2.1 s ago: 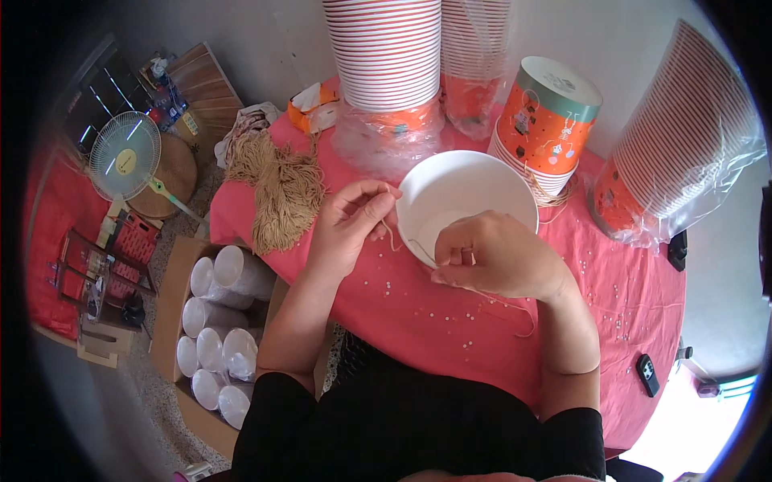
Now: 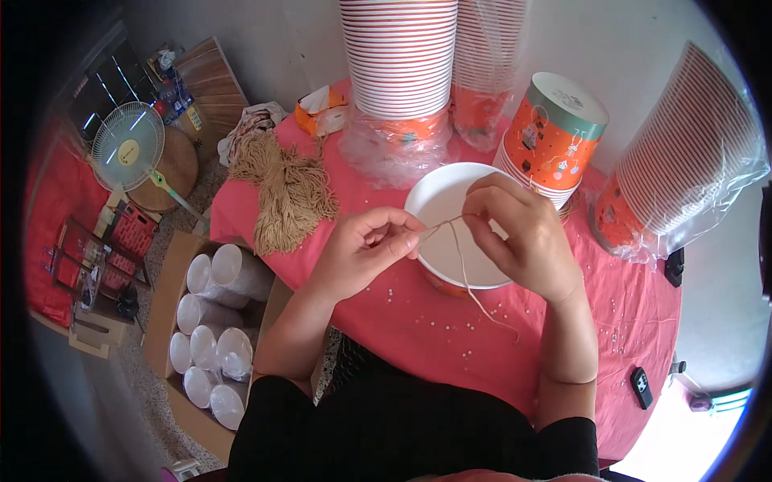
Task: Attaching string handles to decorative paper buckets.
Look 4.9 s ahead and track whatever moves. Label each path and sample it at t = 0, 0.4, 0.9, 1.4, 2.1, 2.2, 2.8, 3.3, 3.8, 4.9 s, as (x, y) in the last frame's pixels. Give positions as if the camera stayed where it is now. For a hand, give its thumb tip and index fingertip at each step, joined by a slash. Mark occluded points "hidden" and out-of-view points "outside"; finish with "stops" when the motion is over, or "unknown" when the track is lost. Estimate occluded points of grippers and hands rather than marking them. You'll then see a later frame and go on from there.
tan piece of string: (461, 259) (455, 270) (447, 279) (445, 283) (442, 279) (443, 278) (451, 284) (452, 280) (467, 273) (444, 240)
left hand: (413, 239)/(421, 228) (418, 244)/(424, 242) (415, 248)/(424, 245) (425, 257)/(425, 254) (426, 251)/(422, 244) (423, 251)/(420, 242) (406, 240)/(409, 239) (410, 240)/(417, 237) (414, 254)/(417, 252) (425, 248)/(424, 244)
right hand: (472, 224)/(475, 213) (457, 244)/(461, 229) (437, 253)/(441, 239) (440, 253)/(444, 241) (436, 248)/(440, 253) (436, 249)/(440, 255) (434, 251)/(432, 239) (443, 243)/(448, 233) (463, 241)/(463, 228) (469, 257)/(464, 236)

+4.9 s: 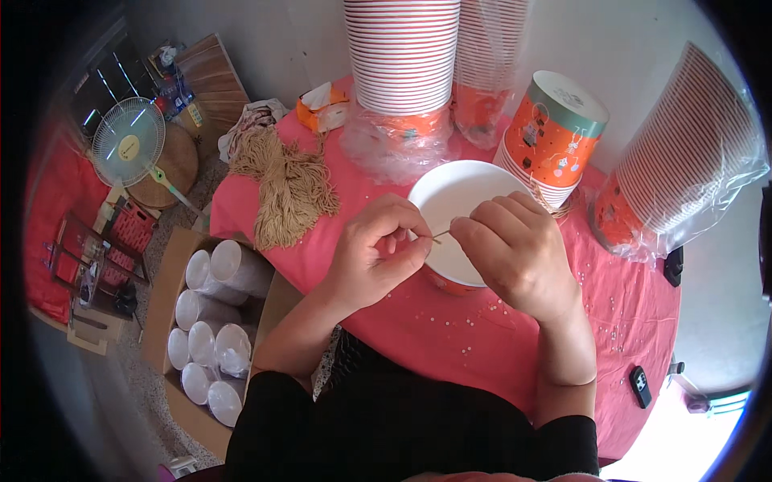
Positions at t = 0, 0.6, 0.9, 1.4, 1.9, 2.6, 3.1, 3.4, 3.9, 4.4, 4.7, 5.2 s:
orange paper bucket with white interior: (470, 222) (488, 233) (489, 232) (484, 236) (488, 234) (490, 232) (477, 215) (472, 213) (466, 192) stops
tan piece of string: (444, 234) (455, 242) (450, 249) (463, 233) (496, 217) (494, 244) (468, 201) (452, 215) (472, 182) (465, 208) (456, 211) (405, 186)
left hand: (426, 242)/(424, 238) (448, 246)/(445, 236) (451, 253)/(446, 240) (446, 266)/(442, 259) (436, 276)/(442, 262) (443, 277)/(445, 270) (384, 187)/(391, 171) (449, 292)/(462, 269) (403, 156)/(408, 149) (454, 231)/(446, 217) (459, 234)/(450, 219) (400, 182)/(399, 173)
right hand: (469, 251)/(464, 229) (478, 250)/(477, 227) (469, 251)/(464, 233) (488, 243)/(488, 222) (528, 193)/(538, 189) (520, 245)/(535, 219) (502, 215)/(502, 205) (485, 228)/(483, 214) (478, 215)/(474, 201) (473, 199)/(469, 190) (460, 205)/(457, 195) (510, 235)/(499, 213)

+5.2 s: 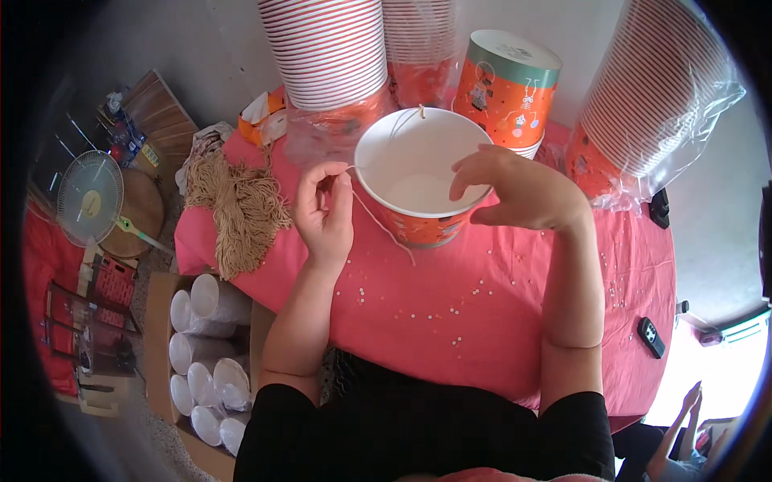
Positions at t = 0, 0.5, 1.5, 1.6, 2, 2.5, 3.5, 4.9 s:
orange paper bucket with white interior: (423, 176) (414, 171) (417, 158) (424, 157) (432, 160) stops
tan piece of string: (351, 181) (361, 158) (391, 179) (394, 179) (364, 169) (336, 167) (370, 176) (368, 183)
left hand: (345, 178)/(341, 168) (374, 190)/(370, 166) (403, 206)/(406, 202) (400, 203)/(403, 198) (353, 178)/(350, 161) (321, 174)/(322, 160) (291, 164)/(311, 153) (394, 222)/(385, 220)
right hand: (477, 210)/(460, 188) (447, 206)/(428, 192) (427, 201)/(420, 190) (430, 198)/(425, 187) (406, 206)/(406, 188) (397, 219)/(394, 203) (392, 267)/(365, 247) (433, 179)/(430, 168)

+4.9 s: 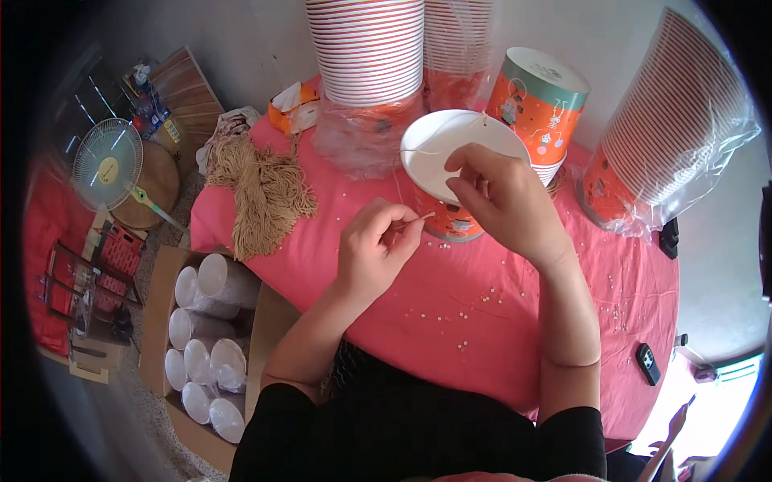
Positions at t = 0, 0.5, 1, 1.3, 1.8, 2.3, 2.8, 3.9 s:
orange paper bucket with white interior: (460, 172) (464, 173) (464, 171) (462, 171) (463, 172) (463, 176) (468, 183) (482, 199)
tan piece of string: (397, 181) (399, 164) (399, 168) (395, 166) (394, 168) (401, 156) (402, 165) (412, 189)
left hand: (418, 222)/(410, 219) (424, 212)/(415, 210) (429, 213)/(420, 209) (429, 212)/(425, 206) (431, 210)/(424, 207) (430, 211)/(423, 210) (441, 226)/(433, 221) (420, 223)/(419, 212)
right hand: (460, 184)/(458, 174) (460, 205)/(462, 195) (449, 207)/(454, 196) (446, 208)/(451, 198) (455, 212)/(449, 196) (453, 215)/(448, 203) (459, 216)/(449, 219) (502, 176)/(497, 177)

